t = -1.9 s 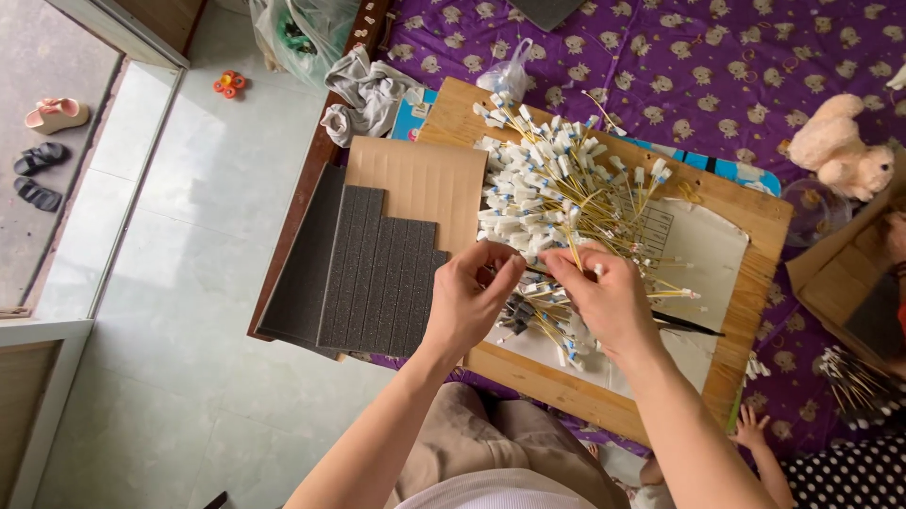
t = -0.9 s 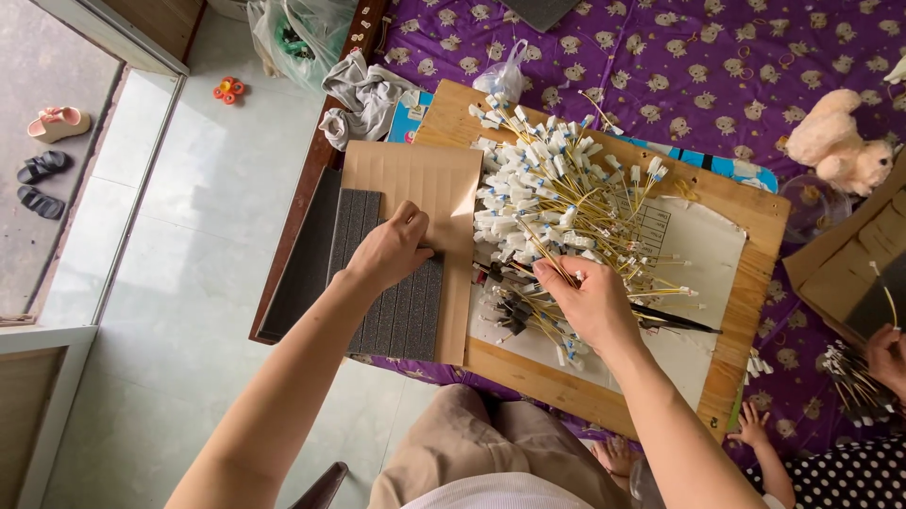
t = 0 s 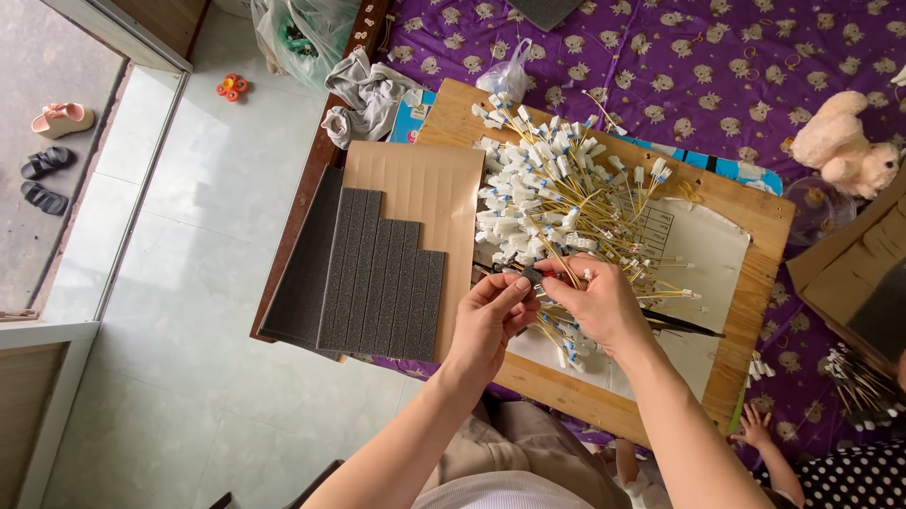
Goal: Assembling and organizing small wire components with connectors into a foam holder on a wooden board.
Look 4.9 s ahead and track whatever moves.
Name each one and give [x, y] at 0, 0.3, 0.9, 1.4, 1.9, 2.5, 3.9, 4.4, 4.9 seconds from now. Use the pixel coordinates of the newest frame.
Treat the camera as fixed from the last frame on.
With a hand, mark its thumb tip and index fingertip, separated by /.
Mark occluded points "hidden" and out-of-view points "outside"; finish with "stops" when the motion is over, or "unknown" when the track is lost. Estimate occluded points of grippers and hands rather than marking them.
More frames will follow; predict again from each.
small gray foam pad: [532, 277] [536, 277] [545, 275] [547, 289] [534, 292] [520, 325] hidden hidden hidden
yellow wire with white connectors: [545, 274] [546, 274] [551, 297] [554, 291] [547, 296] [537, 305] hidden hidden hidden
yellow wire with white connectors: [562, 260] [559, 257] [599, 273] [597, 256] [583, 271] [617, 243] [528, 269] [543, 272] [544, 274]
left hand: [525, 282]/[522, 283] [530, 275]/[524, 286] [510, 254]/[560, 295] [551, 308]/[553, 259] [516, 282]/[525, 238] [529, 303]/[538, 280] [492, 253]/[485, 256] [414, 257]/[405, 235] [483, 280]/[465, 266]
right hand: [544, 280]/[538, 266] [543, 282]/[536, 265] [561, 284]/[563, 273] [562, 297]/[562, 286] [551, 306]/[551, 302] [605, 265]/[577, 268] [533, 272]/[553, 278] [544, 262]/[536, 272] [542, 285]/[542, 277]

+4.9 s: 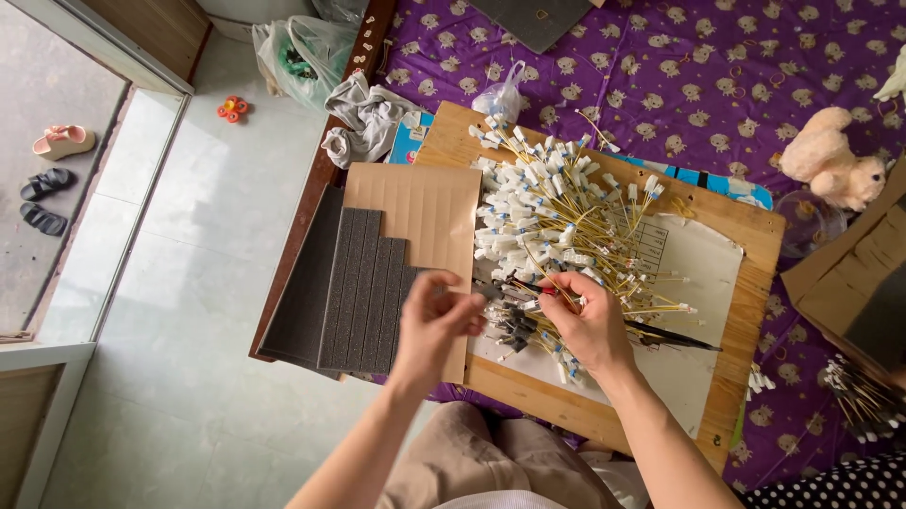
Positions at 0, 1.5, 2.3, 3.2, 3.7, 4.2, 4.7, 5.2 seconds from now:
small gray foam pad: [478, 293] [553, 278] [545, 297] [516, 339] hidden hidden hidden hidden
small gray foam pad: hidden hidden hidden [436, 282] [436, 282] [450, 277] [465, 272] [529, 292]
yellow wire with white connectors: [542, 290] [555, 301] [556, 300] [537, 317] hidden hidden hidden hidden
left hand: [482, 298]/[464, 284] [506, 264]/[549, 283] [505, 269]/[532, 273] [541, 312]/[534, 291] [501, 303]/[509, 295] [435, 295]/[442, 277] [465, 281]/[452, 275] [526, 301]/[520, 303]
right hand: [540, 301]/[540, 293] [564, 305]/[568, 294] [561, 312]/[561, 309] [585, 290]/[561, 291] [551, 290]/[540, 282] [543, 306]/[533, 269] [544, 299]/[536, 276] [546, 300]/[542, 282]

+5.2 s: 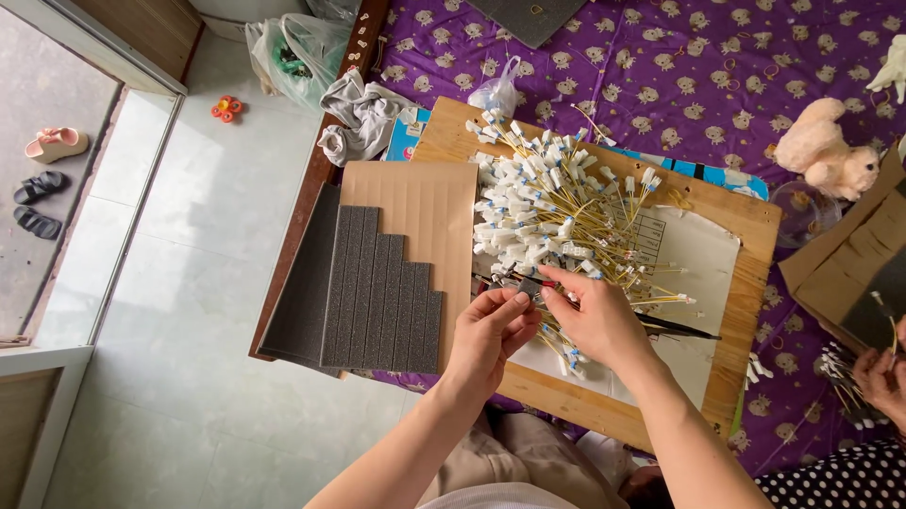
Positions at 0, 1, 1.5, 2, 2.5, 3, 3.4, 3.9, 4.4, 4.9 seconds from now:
small gray foam pad: [529, 287] [543, 306] [530, 302] [534, 313] [526, 316] hidden hidden hidden hidden hidden
yellow wire with white connectors: [544, 284] [554, 299] [546, 308] [553, 314] [545, 315] [533, 318] hidden hidden hidden hidden
left hand: [527, 296]/[520, 298] [537, 313]/[542, 290] [490, 261]/[524, 255] [523, 300]/[515, 242] [525, 302]/[512, 254] [530, 318]/[539, 271] [523, 308]/[527, 295] [536, 294]/[522, 290] [503, 272]/[500, 272] [470, 267]/[468, 268]
right hand: [546, 295]/[542, 278] [560, 298]/[556, 308] [554, 311]/[546, 315] [553, 323]/[550, 322] [547, 323]/[540, 322] [555, 296]/[537, 311] [603, 267]/[591, 253] [524, 273]/[528, 239] [537, 282]/[530, 275] [535, 286]/[533, 279]

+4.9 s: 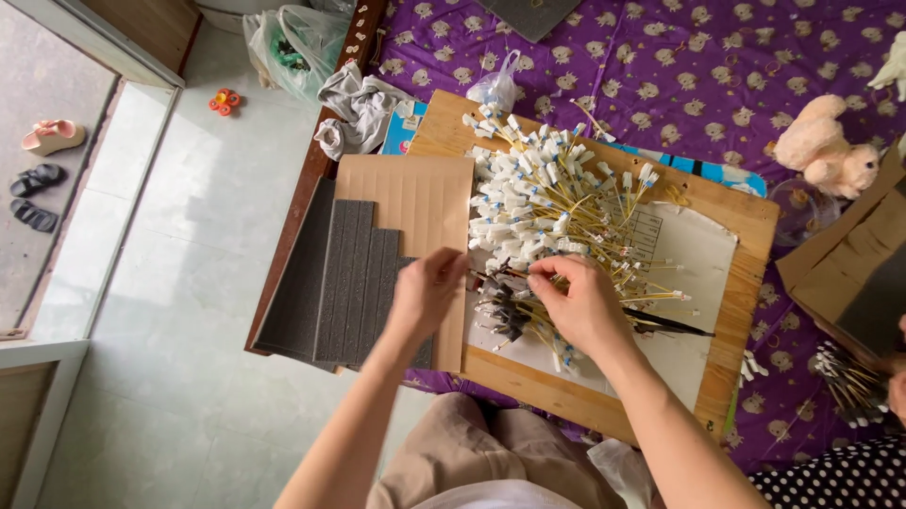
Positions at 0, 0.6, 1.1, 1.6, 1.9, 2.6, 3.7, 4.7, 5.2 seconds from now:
small gray foam pad: hidden hidden [521, 300] [525, 286] [525, 284] [536, 307] [538, 317] hidden hidden
yellow wire with white connectors: [532, 274] [536, 279] [538, 278] [539, 279] [541, 280] [553, 296] [546, 319] hidden hidden
yellow wire with white connectors: hidden hidden hidden hidden hidden hidden hidden [626, 279] [626, 248]
left hand: [466, 262]/[465, 263] [430, 328]/[425, 303] [515, 301]/[510, 299] [523, 284]/[518, 291] [522, 275]/[511, 293] [528, 300]/[532, 292] [546, 335]/[536, 262] [545, 322]/[543, 312] [618, 272]/[642, 229]
right hand: [532, 281]/[530, 274] [534, 286]/[536, 277] [542, 289]/[534, 282] [540, 289]/[532, 281] [545, 288]/[538, 277] [554, 298]/[548, 305] [549, 317]/[542, 327] [633, 273]/[635, 288] [632, 258]/[629, 259]

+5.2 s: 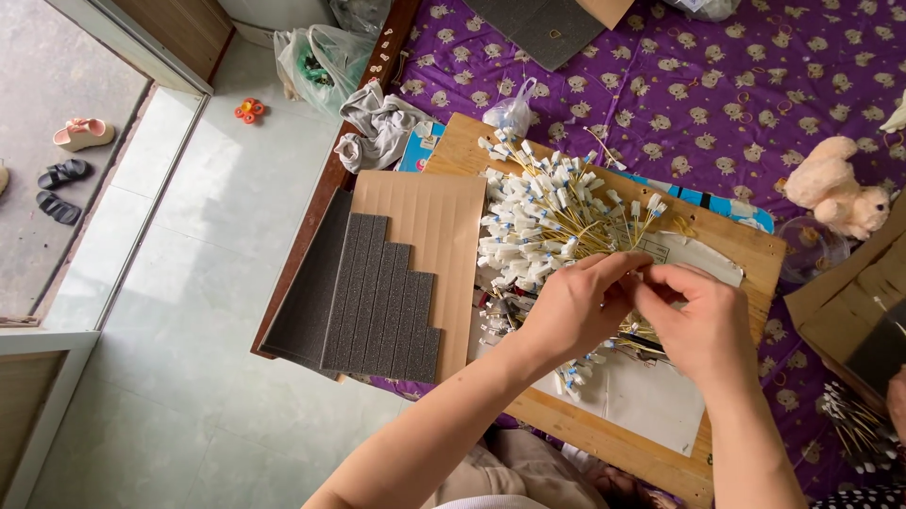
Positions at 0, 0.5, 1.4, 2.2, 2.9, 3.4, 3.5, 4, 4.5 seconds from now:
small gray foam pad: [426, 287] [426, 287] hidden hidden [439, 287] [533, 303] [535, 302] [539, 297] [533, 279]
yellow wire with white connectors: [631, 276] [582, 232] [534, 278] [542, 298] stops
left hand: [623, 299]/[648, 259] [569, 254]/[570, 247] [504, 267]/[502, 260] [424, 290]/[438, 261] [448, 296]/[429, 292] [528, 315]/[524, 315] [530, 313]/[525, 315] [535, 296]/[522, 309] [483, 266]/[538, 290]
right hand: [637, 286]/[635, 287] [619, 296]/[615, 274] [542, 289]/[539, 289] [548, 306]/[557, 312] [547, 309]/[543, 305] [548, 307]/[545, 305] [548, 306]/[544, 305] [549, 308]/[542, 308] [555, 307]/[557, 314]

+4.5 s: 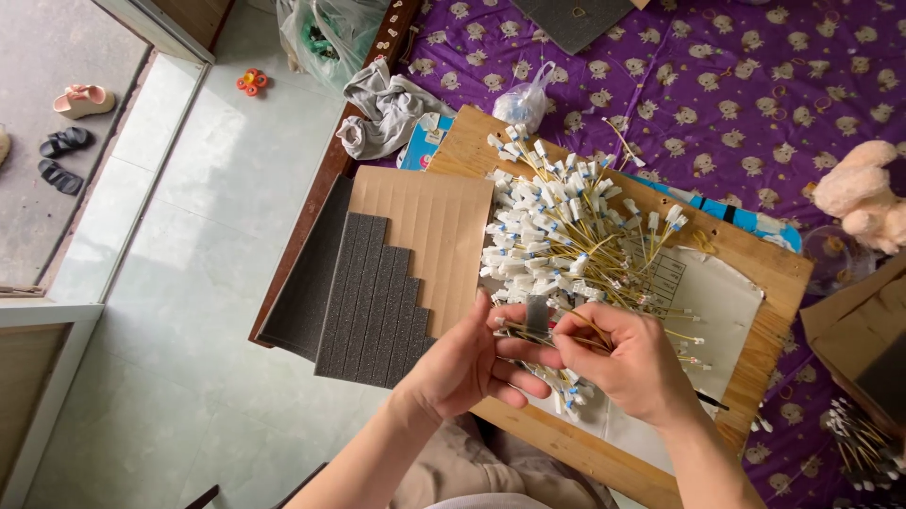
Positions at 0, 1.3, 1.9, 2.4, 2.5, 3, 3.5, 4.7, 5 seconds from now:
small gray foam pad: [537, 314] [545, 364] hidden hidden hidden hidden hidden hidden hidden
small gray foam pad: [402, 263] [402, 263] [402, 263] [419, 268] [422, 268] [439, 273] [531, 336] [539, 369] [532, 355]
yellow wire with white connectors: [545, 335] [551, 363] hidden hidden hidden hidden hidden hidden hidden
yellow wire with white connectors: hidden hidden [532, 312] [608, 351] [623, 359] [562, 332] [544, 323] [548, 351] [545, 354]
left hand: [483, 295]/[541, 320] [545, 376]/[551, 324] [507, 343]/[512, 321] [469, 276]/[479, 268] [480, 275]/[491, 266] [443, 284]/[423, 285] [526, 344]/[521, 343] [531, 364]/[538, 348] [524, 358]/[530, 336]
right hand: [559, 342]/[560, 350] [555, 370]/[551, 364] [532, 319]/[537, 296] [612, 371]/[611, 330] [625, 377]/[627, 334] [565, 341]/[555, 323] [549, 334]/[534, 317] [564, 360]/[561, 365] [559, 371]/[550, 365]

